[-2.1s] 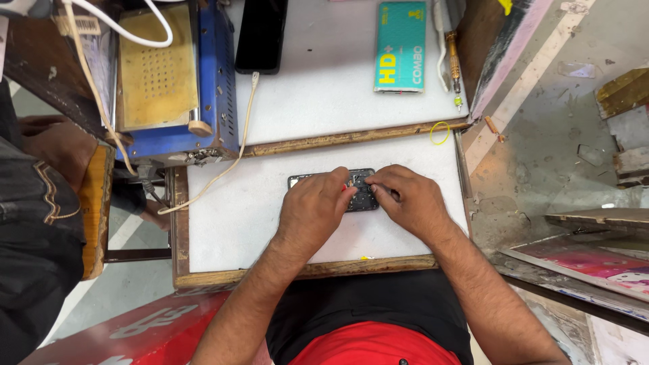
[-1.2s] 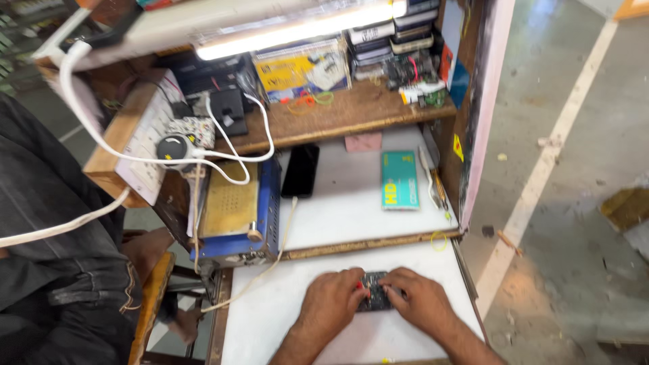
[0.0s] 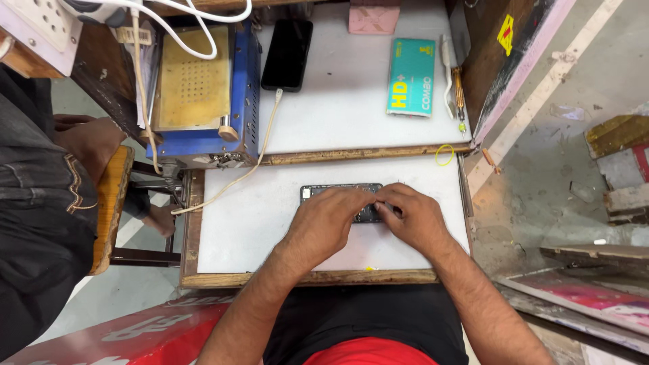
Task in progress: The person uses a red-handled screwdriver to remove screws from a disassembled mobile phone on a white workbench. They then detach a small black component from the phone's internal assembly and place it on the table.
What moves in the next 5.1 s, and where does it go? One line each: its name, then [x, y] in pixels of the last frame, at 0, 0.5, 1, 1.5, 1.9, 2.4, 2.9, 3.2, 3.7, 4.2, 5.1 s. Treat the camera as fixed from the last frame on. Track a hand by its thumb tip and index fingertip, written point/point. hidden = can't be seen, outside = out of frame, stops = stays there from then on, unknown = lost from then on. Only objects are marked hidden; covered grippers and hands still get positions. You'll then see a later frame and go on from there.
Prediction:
red-handled screwdriver: hidden [352, 196] [355, 200] [365, 203] [376, 205] [389, 208] [384, 202] [380, 198] hidden hidden [336, 199]
left hand: [363, 205]/[367, 189] [364, 196]/[356, 182] [363, 199]/[355, 184] [368, 206]/[370, 185] [374, 207]/[388, 190] [387, 209]/[385, 199] [376, 203]/[386, 191] [388, 207]/[379, 191] [378, 205]/[387, 189] [381, 212]/[389, 195] [349, 197]/[335, 183]
right hand: [379, 205]/[377, 194] [378, 212]/[376, 196] [407, 184]/[406, 170] [406, 185]/[401, 175] [414, 182]/[409, 169] [432, 173]/[424, 163] [403, 194]/[395, 182] [388, 209]/[384, 197] [386, 214]/[382, 198] [385, 214]/[380, 199] [377, 215]/[379, 208]

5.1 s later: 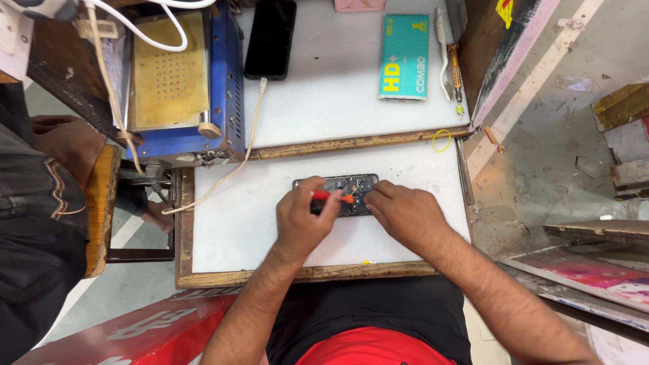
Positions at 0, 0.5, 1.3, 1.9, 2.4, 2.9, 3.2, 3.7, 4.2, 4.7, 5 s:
red-handled screwdriver: [327, 196] [331, 204] [342, 205] [351, 206] hidden hidden hidden hidden hidden [347, 203] [341, 204]
left hand: [340, 192]/[324, 179] [343, 201]/[331, 186] [358, 212]/[372, 195] [354, 209]/[357, 180] [364, 211]/[357, 191] [352, 211]/[353, 198] [360, 210]/[356, 186] [354, 211]/[362, 193] [353, 213]/[362, 196] [359, 205]/[346, 187] [354, 204]/[342, 187]
right hand: [370, 209]/[371, 202] [369, 203]/[367, 192] [419, 174]/[411, 166] [385, 205]/[374, 198] [384, 206]/[374, 199] [384, 206]/[373, 199] [383, 205]/[373, 197] [383, 206]/[373, 198] [384, 207]/[373, 197] [371, 216]/[370, 200] [375, 210]/[371, 199]

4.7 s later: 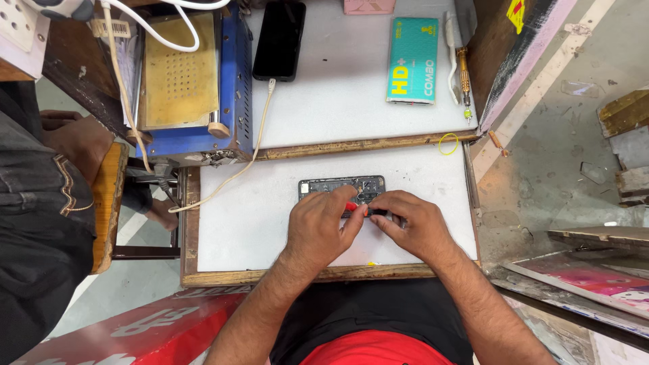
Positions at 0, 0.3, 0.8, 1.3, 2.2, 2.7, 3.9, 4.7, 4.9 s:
red-handled screwdriver: [351, 207] [345, 207] [348, 208] [351, 209] [350, 208] [350, 207] [320, 200] [352, 207] [353, 209]
left hand: [363, 209]/[351, 191] [358, 208]/[346, 190] [360, 214]/[360, 195] [360, 213]/[354, 192] [361, 217]/[368, 197] [363, 208]/[352, 193] [329, 197]/[311, 185] [368, 211]/[355, 189] [369, 211]/[358, 191]
right hand: [375, 220]/[374, 204] [379, 214]/[375, 203] [380, 214]/[373, 203] [380, 214]/[373, 204] [380, 214]/[378, 201] [377, 217]/[374, 208] [373, 213]/[369, 207] [398, 207]/[387, 196] [399, 208]/[387, 197]

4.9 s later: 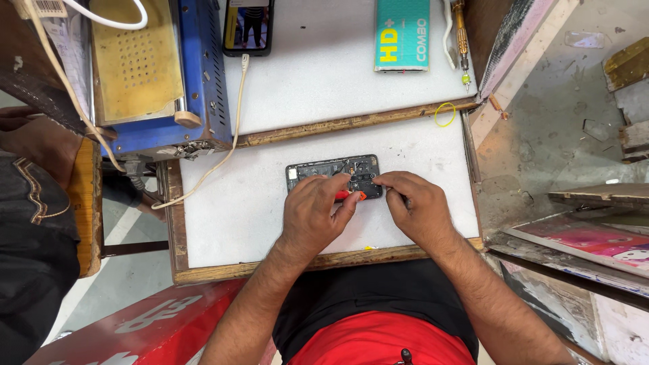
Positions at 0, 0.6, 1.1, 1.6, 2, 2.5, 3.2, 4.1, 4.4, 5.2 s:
red-handled screwdriver: [343, 195] hidden hidden hidden hidden hidden hidden [355, 184] hidden hidden
left hand: [360, 195]/[347, 175] [368, 206]/[375, 187] [367, 199]/[371, 177] [369, 203]/[373, 184] [362, 201]/[371, 184] [369, 200]/[372, 186] [371, 197]/[365, 179] [370, 186]/[358, 166] [377, 193]/[387, 177] [370, 198]/[393, 178]
right hand: [393, 189]/[379, 178] [389, 193]/[379, 182] [389, 192]/[378, 181] [386, 196]/[377, 183] [384, 198]/[376, 187] [380, 200]/[374, 186] [376, 205]/[373, 189] [402, 180]/[398, 165] [409, 181]/[398, 168] [390, 195]/[387, 185]

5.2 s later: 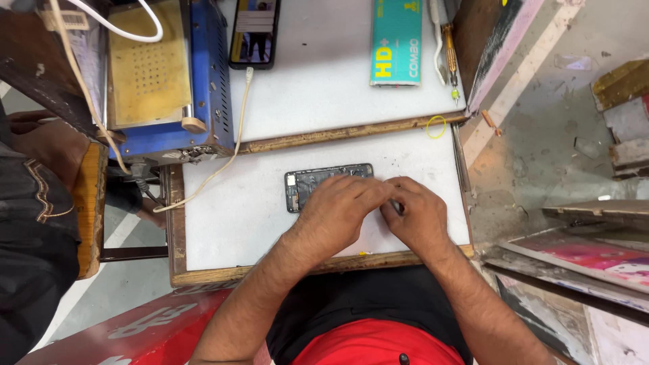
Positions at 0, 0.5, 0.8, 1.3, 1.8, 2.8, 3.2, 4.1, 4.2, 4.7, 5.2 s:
red-handled screwdriver: hidden hidden hidden [358, 193] [353, 192] [314, 181] [315, 181] [367, 203] hidden hidden hidden
left hand: [366, 204]/[388, 184] [370, 198]/[376, 177] [366, 198]/[380, 182] [369, 192]/[358, 181] [365, 190]/[353, 178] [321, 178]/[303, 167] [322, 178]/[305, 166] [362, 210]/[371, 189] [368, 210]/[383, 190] [382, 208]/[386, 188] [373, 205]/[381, 198]

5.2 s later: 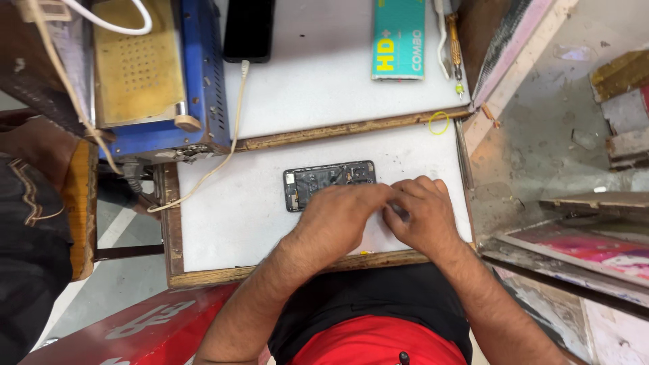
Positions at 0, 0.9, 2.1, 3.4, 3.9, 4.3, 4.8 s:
red-handled screwdriver: hidden hidden [370, 193] [348, 161] [345, 160] [328, 155] [327, 161]
left hand: [372, 201]/[381, 194] [382, 199]/[386, 184] [380, 195]/[366, 180] [359, 165]/[347, 139] [355, 163]/[341, 137] [334, 157]/[319, 122] [333, 162]/[327, 126]
right hand: [387, 207]/[384, 194] [387, 208]/[387, 196] [385, 203]/[381, 194] [399, 188]/[394, 175] [397, 189]/[395, 179] [374, 175]/[371, 164] [371, 175]/[373, 165]

